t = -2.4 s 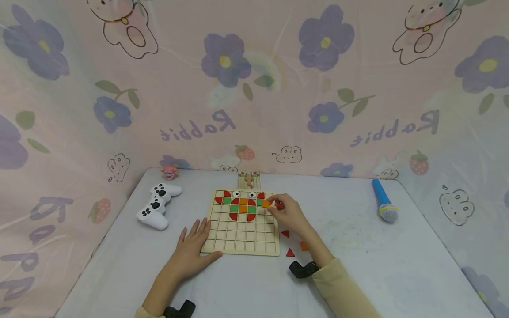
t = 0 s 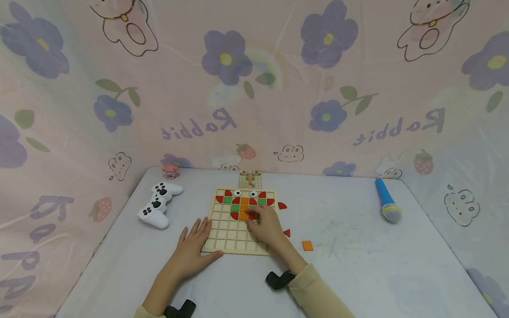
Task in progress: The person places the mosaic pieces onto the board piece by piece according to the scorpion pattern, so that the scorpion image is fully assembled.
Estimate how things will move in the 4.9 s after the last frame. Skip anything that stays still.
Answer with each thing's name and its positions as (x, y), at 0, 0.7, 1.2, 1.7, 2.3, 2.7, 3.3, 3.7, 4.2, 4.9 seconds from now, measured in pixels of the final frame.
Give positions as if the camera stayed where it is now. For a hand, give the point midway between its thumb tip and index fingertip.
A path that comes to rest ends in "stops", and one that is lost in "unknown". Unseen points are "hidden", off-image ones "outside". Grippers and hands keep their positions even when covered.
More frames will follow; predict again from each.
orange square tile: (308, 246) (308, 246) (308, 246) (308, 246) (307, 245) (303, 232) (263, 214) (247, 217) (245, 223) (243, 224)
right hand: (248, 218) (252, 213) (291, 217) (304, 243) (311, 248) (305, 234) (265, 216) (249, 219) (245, 224) (244, 227)

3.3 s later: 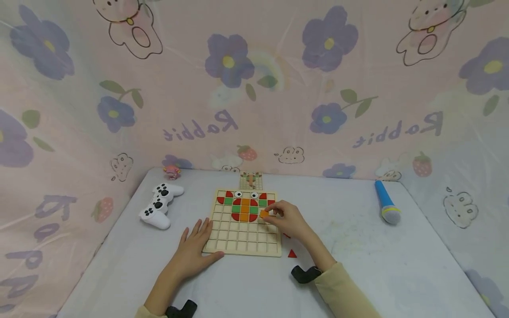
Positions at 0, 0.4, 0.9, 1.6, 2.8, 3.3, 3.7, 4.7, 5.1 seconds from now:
orange square tile: (264, 215) (248, 218) (246, 224) stops
right hand: (266, 217) (250, 220) (246, 225) (245, 228) (254, 216) (283, 206) (290, 204) (283, 218) (289, 214)

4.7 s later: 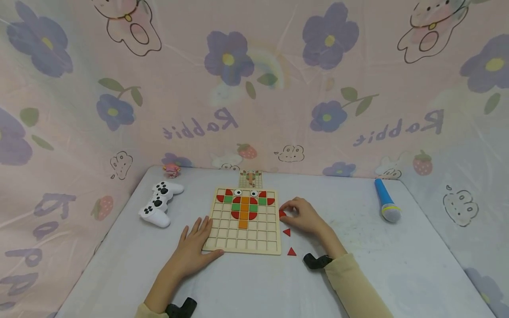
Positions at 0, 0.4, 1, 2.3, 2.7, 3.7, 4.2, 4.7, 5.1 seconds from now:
red quarter-circle tile: (282, 214) (288, 210) (290, 209) (290, 206) (289, 206) (247, 228) (244, 234) stops
right hand: (283, 216) (288, 213) (292, 212) (293, 209) (294, 208) (250, 231) (246, 238) stops

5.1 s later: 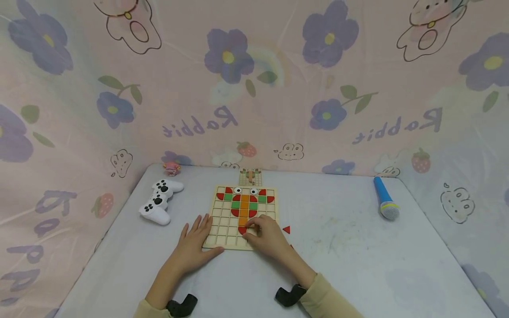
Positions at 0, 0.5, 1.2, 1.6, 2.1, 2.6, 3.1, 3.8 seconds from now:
red triangle tile: (287, 230) (287, 230) (287, 230) (287, 230) (287, 230) (286, 230) (287, 229) (266, 223)
right hand: (246, 234) (247, 233) (248, 232) (276, 218) (293, 231) (292, 233) (292, 232) (270, 226)

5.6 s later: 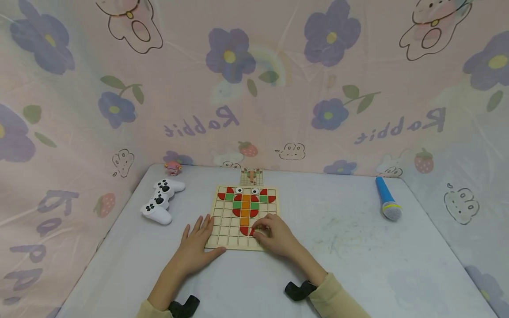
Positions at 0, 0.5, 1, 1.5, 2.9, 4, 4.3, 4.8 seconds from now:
red triangle tile: (292, 250) (292, 250) (292, 250) (292, 250) (291, 248) (274, 232) (259, 235) (253, 241)
right hand: (255, 234) (255, 234) (256, 232) (277, 218) (294, 250) (276, 236) (261, 238) (254, 246)

